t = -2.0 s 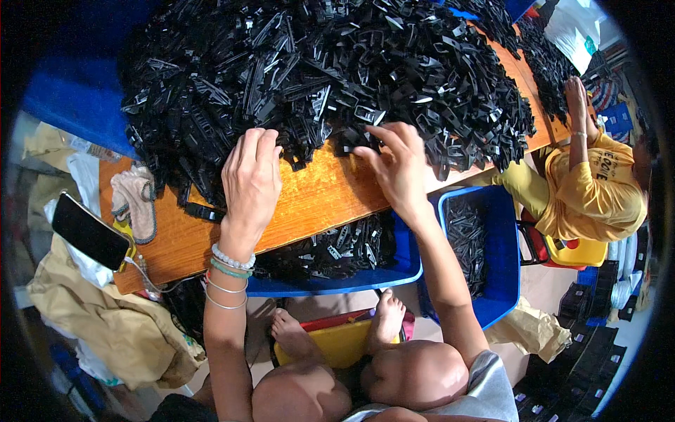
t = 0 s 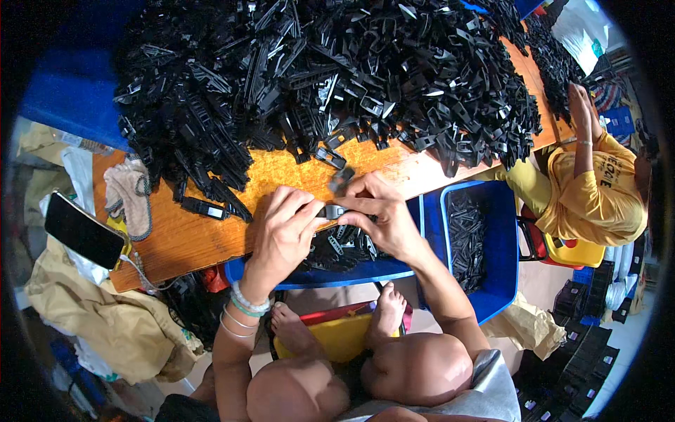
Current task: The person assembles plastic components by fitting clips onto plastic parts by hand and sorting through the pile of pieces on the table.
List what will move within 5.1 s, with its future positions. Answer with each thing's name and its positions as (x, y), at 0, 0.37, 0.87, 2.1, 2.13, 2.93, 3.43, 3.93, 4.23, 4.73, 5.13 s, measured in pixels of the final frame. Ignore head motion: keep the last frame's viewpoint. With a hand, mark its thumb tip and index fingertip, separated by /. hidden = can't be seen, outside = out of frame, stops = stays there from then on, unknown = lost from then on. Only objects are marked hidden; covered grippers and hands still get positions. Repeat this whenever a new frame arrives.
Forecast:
black plastic clip: (341, 180) (322, 178) (326, 185) (335, 203) (334, 210) hidden hidden hidden hidden hidden hidden
long black plastic part: hidden hidden (284, 190) (319, 202) (317, 211) hidden hidden hidden hidden hidden hidden
black plastic clip: (330, 158) (330, 158) (330, 158) (330, 158) (330, 158) (338, 156) (355, 150) (351, 156) (358, 173) (354, 196) (339, 198)
left hand: (317, 218)/(317, 203) (311, 184)/(305, 159) (295, 203)/(286, 198) (297, 203)/(301, 190) (296, 204)/(300, 190) (293, 122)/(282, 120) (298, 125)/(281, 126) (298, 148)/(284, 151) (299, 172)/(289, 167) (303, 208)/(302, 194) (304, 210)/(304, 194)
right hand: (346, 221)/(345, 200) (341, 208)/(341, 182) (330, 194)/(323, 166) (340, 216)/(336, 196) (345, 224)/(340, 203) (351, 154)/(339, 137) (353, 150)/(352, 133) (350, 155)/(350, 139) (352, 171)/(351, 154) (352, 206)/(351, 185) (348, 213)/(343, 188)

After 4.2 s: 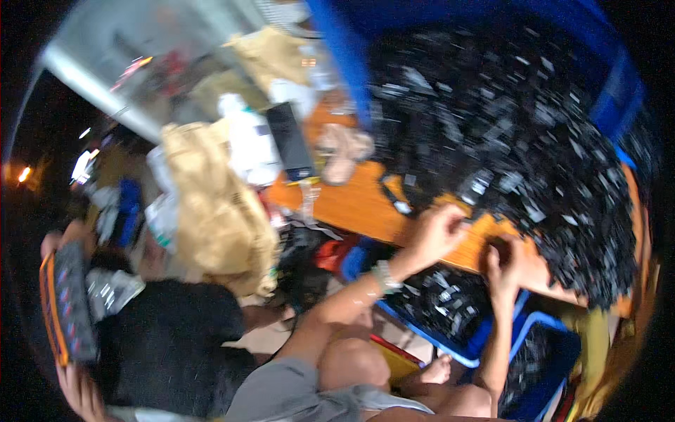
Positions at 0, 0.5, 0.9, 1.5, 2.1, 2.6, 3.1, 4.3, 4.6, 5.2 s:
black plastic clip: (500, 248) (495, 255) (486, 251) (477, 252) hidden hidden hidden hidden hidden hidden
long black plastic part: hidden hidden hidden hidden (468, 231) (463, 251) hidden hidden hidden hidden
black plastic clip: hidden hidden hidden hidden (506, 227) (480, 262) hidden hidden hidden hidden
left hand: (465, 224)/(460, 217) (452, 249)/(459, 239) (452, 251)/(460, 240) (456, 251)/(462, 242) (456, 228)/(456, 220) (452, 251)/(456, 241) (467, 248)/(473, 226) (477, 254)/(490, 238) (478, 247)/(489, 231) (424, 205)/(436, 190)
right hand: (493, 249)/(500, 237) (481, 270)/(489, 256) (475, 273)/(483, 254) (471, 264)/(476, 251) (502, 236)/(506, 228) (479, 271)/(485, 255) (470, 285)/(474, 270) (492, 272)/(504, 262) (483, 267)/(494, 256) (448, 245)/(453, 224)

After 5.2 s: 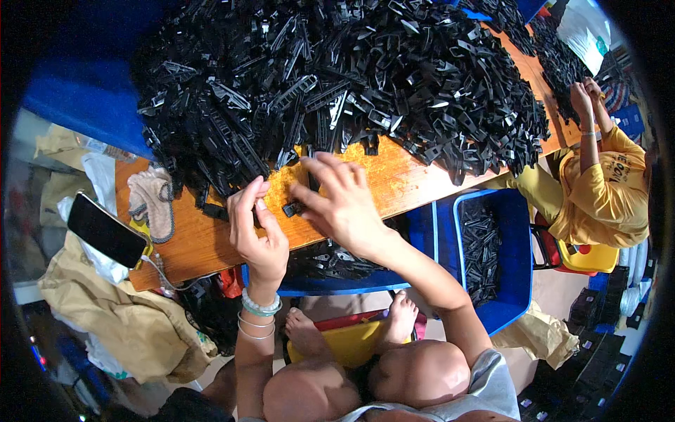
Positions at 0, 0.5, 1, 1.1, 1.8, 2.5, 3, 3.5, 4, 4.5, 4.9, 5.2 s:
black plastic clip: (293, 209) (413, 176) (364, 201) (365, 203) hidden hidden hidden hidden hidden hidden hidden hidden
long black plastic part: (313, 177) (307, 176) (340, 205) (340, 205) hidden hidden hidden hidden hidden hidden hidden hidden
black plastic clip: hidden hidden hidden hidden (368, 143) (388, 196) (369, 196) hidden hidden hidden hidden hidden
long black plastic part: hidden hidden hidden hidden hidden (327, 144) (327, 144) (331, 136) (318, 193) (324, 195) (332, 197) (333, 200)
black plastic clip: hidden hidden hidden hidden hidden hidden hidden hidden (379, 162) (372, 170) (360, 179) (368, 204)
left hand: (253, 199)/(253, 176) (317, 199)/(315, 184) (326, 213)/(326, 201) (325, 214)/(325, 202) (340, 170)/(335, 149) (350, 200)/(358, 179) (347, 205)/(357, 175) (324, 171)/(340, 150) (304, 202)/(300, 183) (317, 199)/(326, 181) (322, 205)/(320, 185) (319, 207)/(319, 189)
right hand: (312, 215)/(300, 192) (421, 177)/(408, 162) (369, 214)/(366, 193) (370, 214)/(366, 194) (361, 153)/(374, 140) (384, 208)/(392, 189) (368, 212)/(377, 192) (363, 162)/(368, 141) (379, 170)/(377, 152) (373, 184)/(356, 175) (372, 197)/(354, 175) (358, 215)/(361, 196)

